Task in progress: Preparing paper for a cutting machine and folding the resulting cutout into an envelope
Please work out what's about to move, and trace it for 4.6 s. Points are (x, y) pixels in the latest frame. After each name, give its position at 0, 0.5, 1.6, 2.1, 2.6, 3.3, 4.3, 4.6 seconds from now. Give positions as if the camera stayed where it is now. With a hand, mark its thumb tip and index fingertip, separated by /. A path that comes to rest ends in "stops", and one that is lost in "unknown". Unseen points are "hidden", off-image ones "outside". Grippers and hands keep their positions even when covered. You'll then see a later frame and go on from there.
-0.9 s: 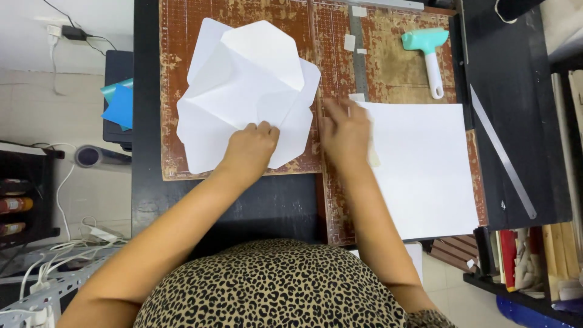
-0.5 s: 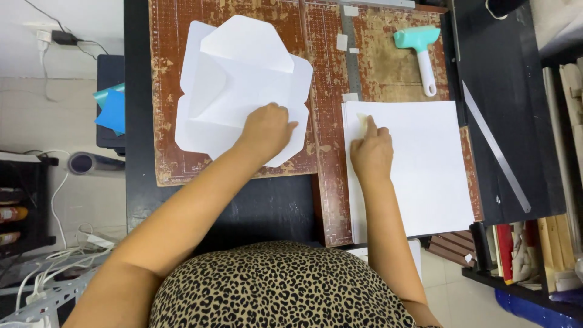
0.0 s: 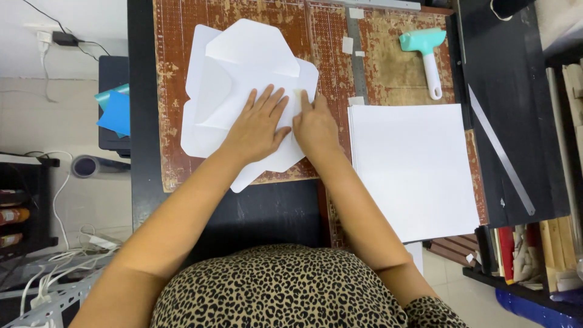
white paper envelope cutout: (248, 96) (247, 95) (260, 103) (258, 104) (249, 116) (251, 127) (215, 118) (175, 182)
cream bone folder: (298, 108) (293, 108) (388, 147) (393, 149) stops
left hand: (291, 129)/(287, 100) (283, 123)/(284, 99) (234, 82)/(216, 80) (236, 102)/(225, 88) (228, 72)/(221, 65) (267, 95)/(248, 63) (134, 171)/(141, 151) (159, 196)/(152, 179)
right hand: (303, 115)/(306, 92) (297, 108)/(300, 88) (387, 154)/(393, 134) (301, 90)/(323, 53) (275, 126)/(268, 100) (257, 105)/(275, 79) (275, 126)/(269, 106) (224, 192)/(209, 159)

